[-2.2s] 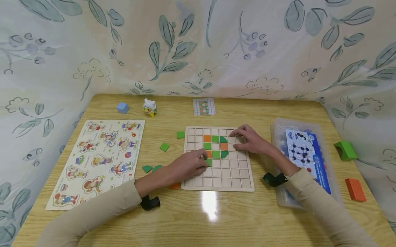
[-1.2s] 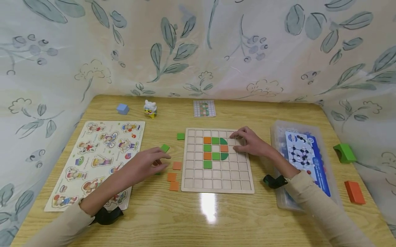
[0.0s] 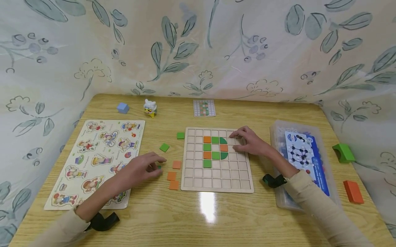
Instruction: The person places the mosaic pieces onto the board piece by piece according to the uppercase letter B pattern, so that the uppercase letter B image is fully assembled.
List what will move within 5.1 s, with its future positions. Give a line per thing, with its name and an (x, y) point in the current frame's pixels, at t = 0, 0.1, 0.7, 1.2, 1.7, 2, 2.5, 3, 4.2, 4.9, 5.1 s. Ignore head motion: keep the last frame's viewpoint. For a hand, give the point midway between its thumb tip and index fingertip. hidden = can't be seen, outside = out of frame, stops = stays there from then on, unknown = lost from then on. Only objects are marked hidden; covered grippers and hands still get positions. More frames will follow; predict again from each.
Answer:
orange square tile: (171, 176) (171, 176) (171, 176) (172, 176) (172, 176) (172, 176) (172, 175) (171, 171) (183, 172) (187, 169) (190, 169)
left hand: (164, 167) (167, 170) (172, 176) (172, 177) (173, 177) (172, 177) (173, 178) (174, 174) (186, 175) (190, 171) (194, 171)

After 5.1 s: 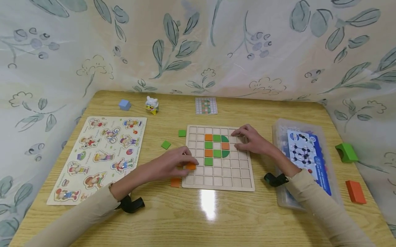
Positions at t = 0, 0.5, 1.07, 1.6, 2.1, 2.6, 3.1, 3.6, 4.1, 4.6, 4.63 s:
orange square tile: (191, 167) (218, 162) stops
left hand: (195, 169) (221, 165) (221, 168) (219, 169) (177, 166) (150, 166) (151, 167) (154, 168) stops

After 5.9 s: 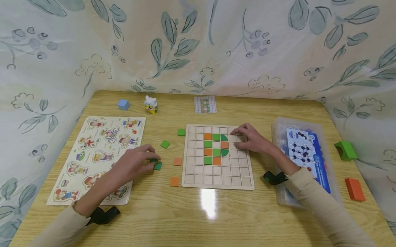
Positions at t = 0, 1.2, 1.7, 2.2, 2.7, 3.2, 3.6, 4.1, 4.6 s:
dark green quarter-circle tile: (153, 160) (229, 163) (229, 162) (226, 161) stops
left hand: (159, 163) (232, 166) (231, 166) (229, 165) (229, 165) (213, 169) (183, 170) (165, 163) (175, 164)

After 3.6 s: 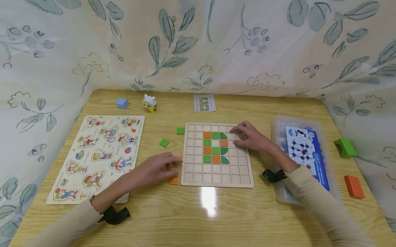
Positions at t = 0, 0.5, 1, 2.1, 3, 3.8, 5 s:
pale orange square tile: (177, 159) (177, 159) (177, 159) (177, 159) (180, 159) (196, 165) (207, 168)
left hand: (182, 169) (163, 162) (174, 163) (180, 161) (184, 161) (201, 168) (212, 172)

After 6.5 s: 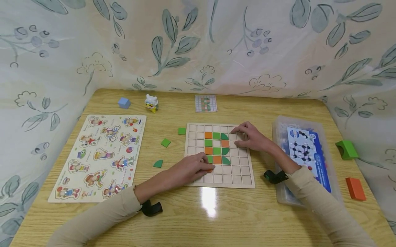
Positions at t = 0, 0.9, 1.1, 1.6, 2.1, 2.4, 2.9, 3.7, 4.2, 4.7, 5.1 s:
light green square tile: (182, 130) (182, 130) (182, 130) (182, 130) (182, 130) (182, 130) (182, 131) (182, 130) (179, 128) (182, 135) (190, 144)
left hand: (213, 172) (211, 173) (207, 174) (158, 159) (158, 158) (165, 144) (182, 132) (185, 130) (183, 127) (186, 137) (194, 147)

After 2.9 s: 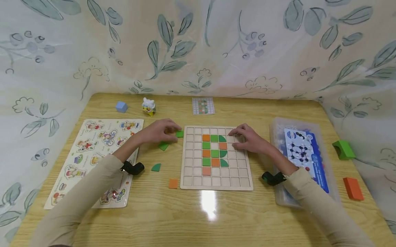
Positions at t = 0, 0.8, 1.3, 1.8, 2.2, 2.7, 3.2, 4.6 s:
light green square tile: (179, 134) (179, 133) (176, 131) (180, 138) (188, 147) (200, 169) (199, 172) (203, 178)
left hand: (180, 135) (182, 132) (180, 130) (183, 140) (192, 150) (202, 174) (203, 176) (206, 182)

